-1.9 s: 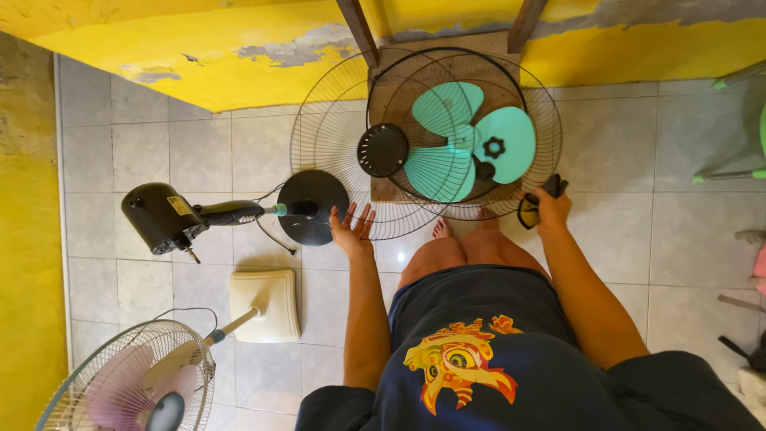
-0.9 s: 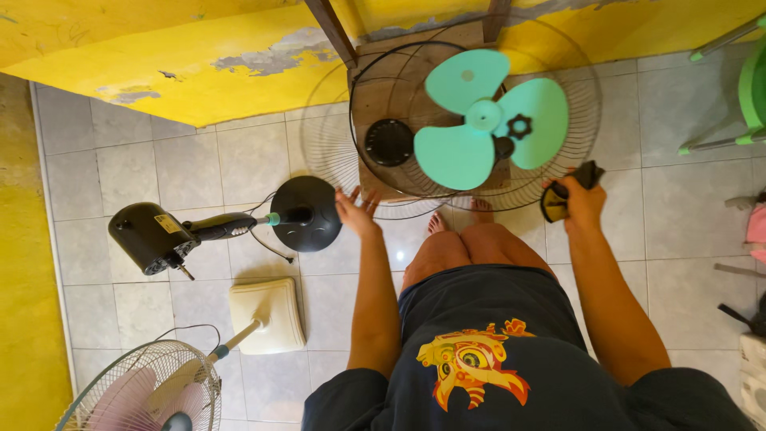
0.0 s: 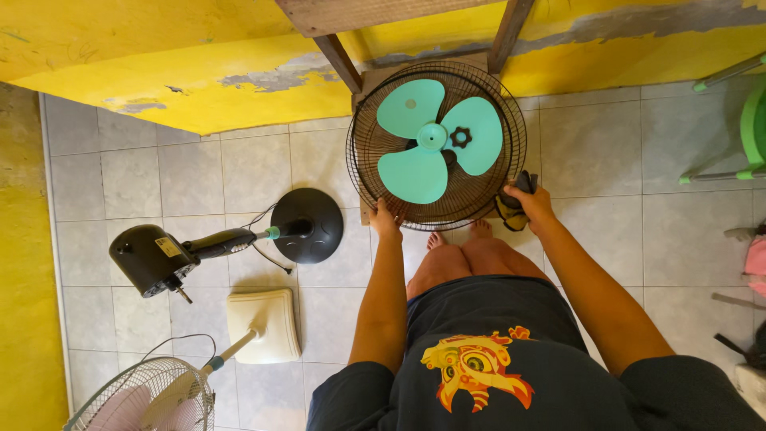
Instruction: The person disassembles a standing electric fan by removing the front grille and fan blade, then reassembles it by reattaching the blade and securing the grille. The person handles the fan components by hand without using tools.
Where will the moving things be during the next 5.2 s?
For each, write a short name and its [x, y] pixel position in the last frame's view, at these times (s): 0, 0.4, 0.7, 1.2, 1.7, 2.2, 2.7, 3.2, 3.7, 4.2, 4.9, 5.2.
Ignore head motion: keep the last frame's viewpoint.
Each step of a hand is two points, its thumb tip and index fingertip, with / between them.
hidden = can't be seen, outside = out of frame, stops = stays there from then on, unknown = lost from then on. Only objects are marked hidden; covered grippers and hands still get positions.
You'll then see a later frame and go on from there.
black front grille with solid center cap: [433, 150] [431, 154] [437, 153] [445, 167] stops
black rear grille with open hub: [440, 141] [436, 147] [445, 147] [445, 163] stops
turquoise three-blade fan propeller: [432, 136] [428, 145] [432, 145] [440, 158] stops
thin black grille rim ring: [432, 145] [432, 145] [432, 145] [436, 145] [392, 185] [420, 155] [469, 151] [469, 181] [453, 191] [425, 171] [425, 173] [425, 180]
dark gray and yellow cloth: [516, 201] [519, 194] [531, 192] [525, 174] [519, 154] [562, 113] [508, 153] [490, 138] [467, 147] [445, 158] [492, 125] [458, 150]
black star-shaped lock nut: [461, 138] [456, 150] [462, 149] [470, 160] stops
round black blade cap: [449, 158] [443, 167] [449, 166] [458, 173] stops
left hand: [378, 194]/[380, 195] [373, 198]/[384, 201] [376, 201]/[387, 202] [373, 211]/[382, 212] [316, 229]/[288, 241] [335, 207]/[334, 195] [439, 182]/[435, 167] [446, 200]/[439, 193] [422, 216]/[413, 209] [431, 201]/[422, 199] [410, 211]/[403, 207] [444, 200]/[431, 190]
right hand: [510, 184]/[515, 183] [509, 174]/[519, 181] [522, 174]/[532, 173] [513, 166]/[520, 162] [503, 150]/[500, 144] [547, 106]/[574, 81] [517, 142]/[531, 101] [472, 138]/[501, 134] [459, 148]/[471, 134] [433, 159]/[454, 149] [475, 123]/[491, 117] [454, 143]/[474, 136]

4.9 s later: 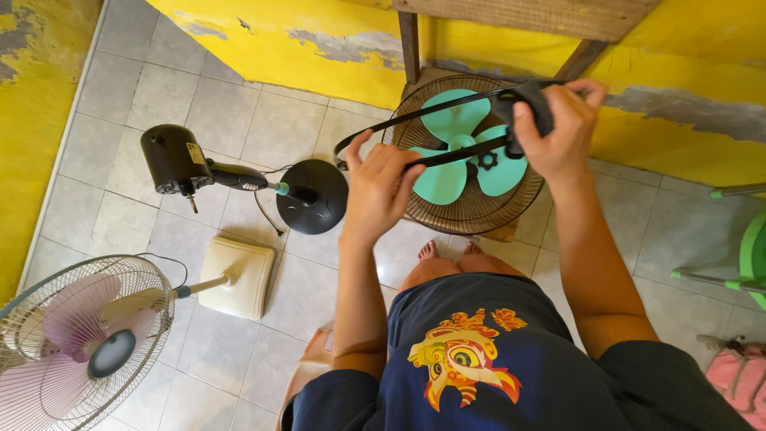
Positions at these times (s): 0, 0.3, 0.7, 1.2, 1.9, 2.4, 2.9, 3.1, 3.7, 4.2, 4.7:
thin black grille rim ring: [455, 126] [454, 132] [454, 128] [455, 123] [462, 131] [448, 128] [452, 150] [457, 146] [453, 135] [447, 147] [438, 134]
dark gray and yellow cloth: [523, 116] [486, 128] [518, 121] [556, 114] [552, 112] [548, 112] [512, 128] [534, 125] [550, 113] [523, 128] [530, 121]
left hand: [425, 165]/[421, 160] [459, 165]/[451, 152] [457, 169]/[453, 155] [427, 169]/[422, 157] [439, 164]/[428, 154] [422, 165]/[413, 155] [460, 171]/[449, 159] [452, 173]/[442, 163] [410, 164]/[405, 152] [442, 172]/[431, 165] [424, 165]/[413, 156]
right hand: [509, 108]/[524, 109] [485, 119]/[504, 120] [510, 111]/[523, 114] [552, 99]/[562, 98] [549, 103]/[559, 106] [539, 103]/[551, 106] [509, 120]/[523, 116] [532, 112]/[541, 112] [547, 101]/[561, 100] [516, 118]/[527, 114] [521, 111]/[530, 107]

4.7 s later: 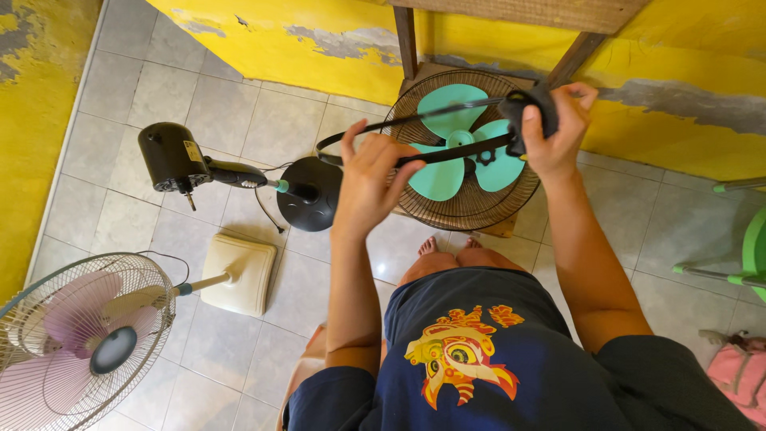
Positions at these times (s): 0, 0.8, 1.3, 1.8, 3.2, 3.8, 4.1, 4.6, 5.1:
thin black grille rim ring: [437, 132] [443, 151] [434, 128] [416, 138] [427, 141] [440, 153] [456, 120] [468, 132] [465, 153]
dark gray and yellow cloth: [529, 117] [496, 121] [524, 112] [496, 123] [538, 123] [568, 201] [551, 197] [536, 187] [518, 234]
left hand: [422, 163]/[411, 154] [441, 165]/[430, 153] [411, 162]/[397, 149] [415, 170]/[403, 162] [430, 185]/[419, 182] [454, 216]/[451, 209] [458, 209]/[457, 202] [474, 190]/[468, 185] [443, 229]/[446, 224]
right hand: [520, 108]/[529, 103] [492, 113]/[503, 105] [516, 100]/[523, 97] [489, 114]/[497, 109] [547, 105]/[554, 98] [586, 161]/[574, 170] [551, 171]/[550, 174] [530, 167]/[545, 165] [508, 212]/[516, 209]

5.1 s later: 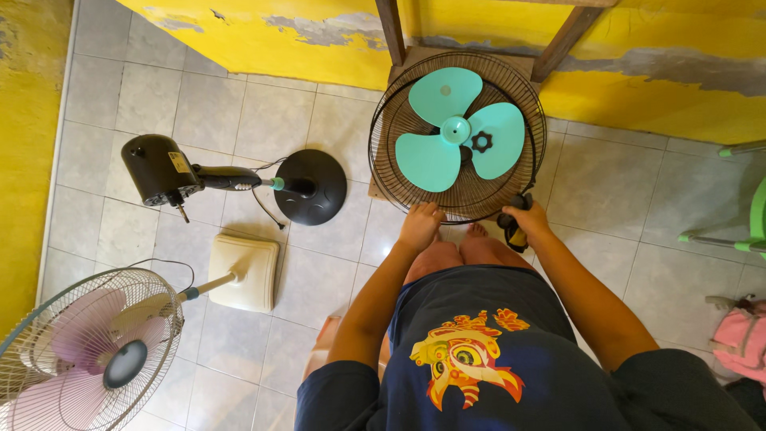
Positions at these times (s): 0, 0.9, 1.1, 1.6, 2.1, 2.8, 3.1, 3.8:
thin black grille rim ring: [455, 144] [378, 166] stops
dark gray and yellow cloth: [515, 221] [412, 243] [379, 284] [303, 364] [284, 394] [260, 388] stops
left hand: [437, 224]/[439, 219] [394, 248]/[403, 243] [351, 295]/[361, 289] [259, 418]/[269, 407] outside [219, 398]/[221, 393] [244, 326]/[247, 319] [328, 228]/[325, 228]
right hand: [501, 203]/[509, 199] [398, 251]/[405, 236] [351, 298]/[356, 284] [262, 388]/[257, 380] [237, 415]/[233, 412] [219, 394]/[223, 393] [239, 320]/[242, 321] [393, 199]/[400, 184]

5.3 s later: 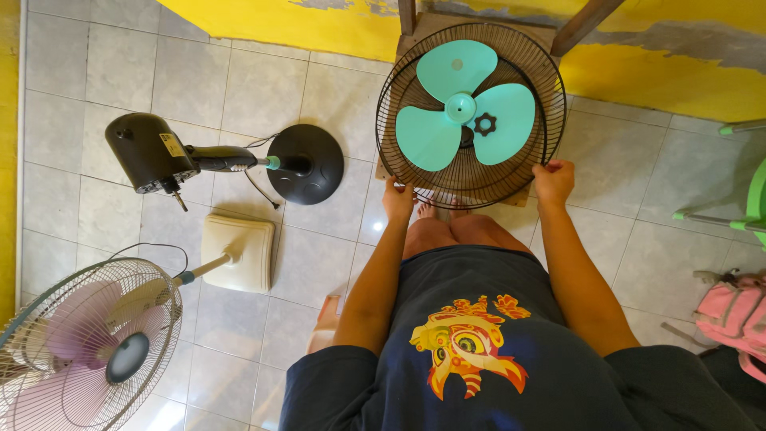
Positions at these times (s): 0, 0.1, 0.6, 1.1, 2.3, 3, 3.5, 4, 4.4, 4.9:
black rear grille with open hub: [470, 115] [471, 116] [471, 115] [437, 112] [427, 113] [433, 120] [403, 135] [347, 148] [343, 139] [379, 127]
turquoise three-blade fan propeller: [460, 108] [461, 110] [461, 107] [431, 105] [422, 120] [426, 130] [463, 84] [517, 89] [474, 103] [474, 118]
black star-shaped lock nut: [485, 123] [485, 124] [488, 122] [462, 119] [461, 139] [493, 117] [544, 99] [572, 130] [521, 132] [516, 114]
round black blade cap: [467, 138] [468, 138] [469, 137] [438, 136] [432, 154] [431, 165] [408, 173] [362, 181] [361, 174] [391, 165]
left hand: [412, 178]/[398, 169] [413, 179]/[398, 170] [414, 173]/[391, 173] [371, 175]/[372, 163] [364, 184]/[363, 173] [361, 189]/[364, 178] [347, 201]/[347, 188] [314, 224]/[311, 213] [310, 221]/[307, 209] [330, 204]/[328, 190]
right hand: [536, 162]/[553, 157] [539, 162]/[555, 160] [543, 158]/[558, 151] [528, 145]/[547, 121] [457, 158]/[459, 129] [473, 125]/[483, 108] [522, 103]/[528, 97] [551, 126]/[557, 122] [505, 129]/[509, 128] [507, 110]/[511, 105]

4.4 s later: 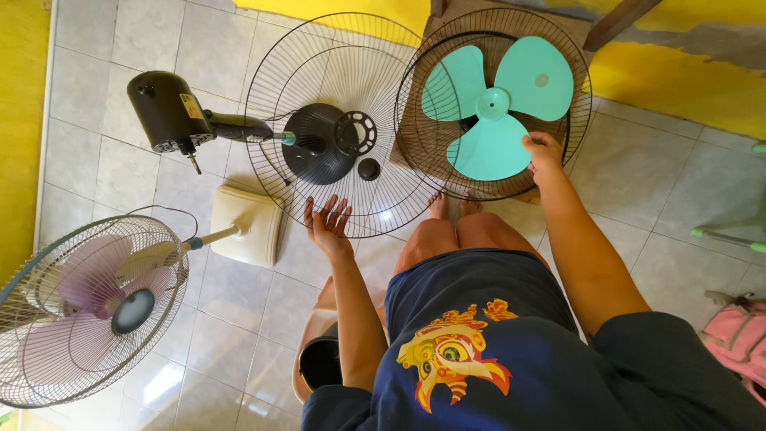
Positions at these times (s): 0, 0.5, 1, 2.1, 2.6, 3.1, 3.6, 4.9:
black rear grille with open hub: [354, 131] [391, 122] [407, 122] [366, 124] [341, 145] [123, 179] [83, 194] [62, 185]
turquoise three-blade fan propeller: [493, 104] [489, 120] stops
black star-shaped lock nut: [537, 142] [535, 126] [478, 141] [494, 142] [469, 150] hidden hidden hidden
round black blade cap: [369, 169] [399, 163] [461, 129] [456, 116] stops
black fan stand with motor: [242, 128] [242, 128] [242, 128] [242, 128] [242, 128] [242, 128] [236, 149] [289, 141]
left hand: [313, 213]/[311, 199] [333, 197]/[333, 182] [344, 190]/[344, 177] [319, 211]/[313, 197] [280, 232]/[285, 215] [127, 315]/[125, 292] [94, 324]/[95, 303] [89, 313]/[91, 294]
right hand: [523, 134]/[527, 134] [526, 116]/[531, 112] [456, 142]/[467, 125] [486, 144]/[489, 138] [484, 112]/[450, 131] [258, 155]/[266, 141] [201, 139]/[208, 113] [242, 144]/[241, 131]

